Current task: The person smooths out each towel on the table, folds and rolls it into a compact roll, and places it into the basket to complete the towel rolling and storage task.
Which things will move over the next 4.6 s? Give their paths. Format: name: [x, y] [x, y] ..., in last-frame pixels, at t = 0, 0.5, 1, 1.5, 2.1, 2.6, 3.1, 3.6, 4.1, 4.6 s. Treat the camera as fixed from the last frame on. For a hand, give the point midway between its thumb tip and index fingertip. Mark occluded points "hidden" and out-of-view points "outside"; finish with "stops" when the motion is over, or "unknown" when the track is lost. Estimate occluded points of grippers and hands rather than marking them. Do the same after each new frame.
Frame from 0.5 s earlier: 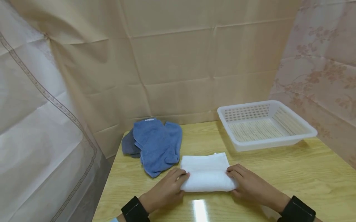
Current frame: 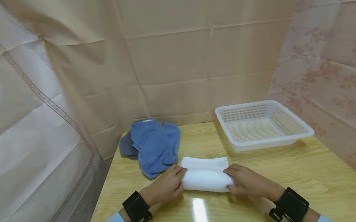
white towel: [206, 176] [205, 182] [205, 181] [205, 181] [205, 178] [204, 180] [205, 180] [202, 177] [204, 171] [200, 168]
left hand: [186, 176] [186, 180] [185, 179] [187, 187] [185, 179] [185, 175] [193, 179] [192, 181] [191, 173] [191, 171]
right hand: [226, 181] [225, 178] [225, 177] [225, 185] [224, 176] [223, 172] [221, 172] [214, 177] [216, 171] [210, 167]

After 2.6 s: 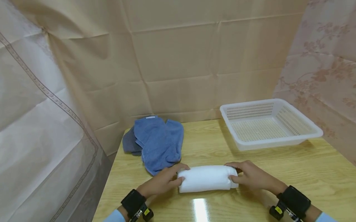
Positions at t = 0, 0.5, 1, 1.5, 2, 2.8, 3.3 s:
white towel: [207, 179] [208, 179] [205, 176] [207, 170] [204, 167] [203, 167] [202, 159]
left hand: [188, 174] [196, 177] [195, 179] [194, 172] [194, 169] [193, 170] [191, 160]
right hand: [226, 172] [225, 171] [218, 176] [219, 170] [214, 165] [212, 167] [214, 161]

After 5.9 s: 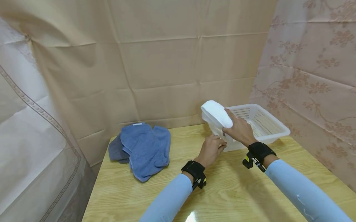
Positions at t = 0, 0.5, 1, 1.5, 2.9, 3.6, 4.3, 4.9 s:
white towel: hidden [221, 117] [224, 117] [225, 117] [225, 121] [224, 122] [223, 125] [223, 126]

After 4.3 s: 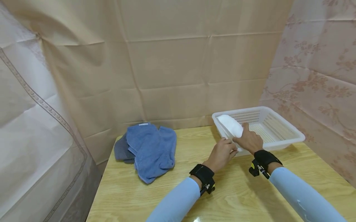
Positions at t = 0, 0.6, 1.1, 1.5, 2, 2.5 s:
left hand: [238, 151] [238, 152] [238, 152] [238, 152] [229, 150] unknown
right hand: [240, 132] [239, 136] [236, 137] [236, 139] [230, 134] [226, 133]

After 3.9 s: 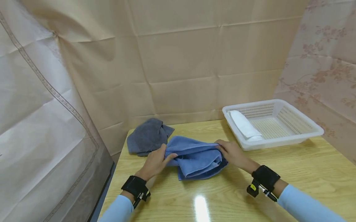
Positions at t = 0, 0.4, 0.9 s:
blue towel: [195, 158] [196, 166] [195, 157]
left hand: [172, 155] [190, 154] [162, 144]
right hand: [215, 146] [203, 145] [228, 143]

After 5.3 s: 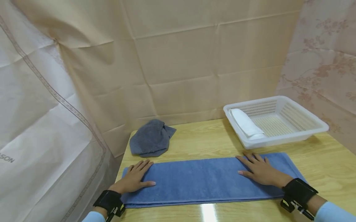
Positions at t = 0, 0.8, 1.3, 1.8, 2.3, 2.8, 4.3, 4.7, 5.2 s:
blue towel: [211, 179] [218, 182] [228, 173] [217, 179] [217, 179] [215, 182] [204, 165] [205, 169] [201, 167]
left hand: [154, 172] [161, 165] [177, 159] [177, 177] [174, 176] [177, 174] [211, 188] [202, 193] [189, 201]
right hand: [237, 164] [189, 169] [179, 167] [205, 151] [239, 150] [245, 157] [192, 151] [199, 158] [218, 202]

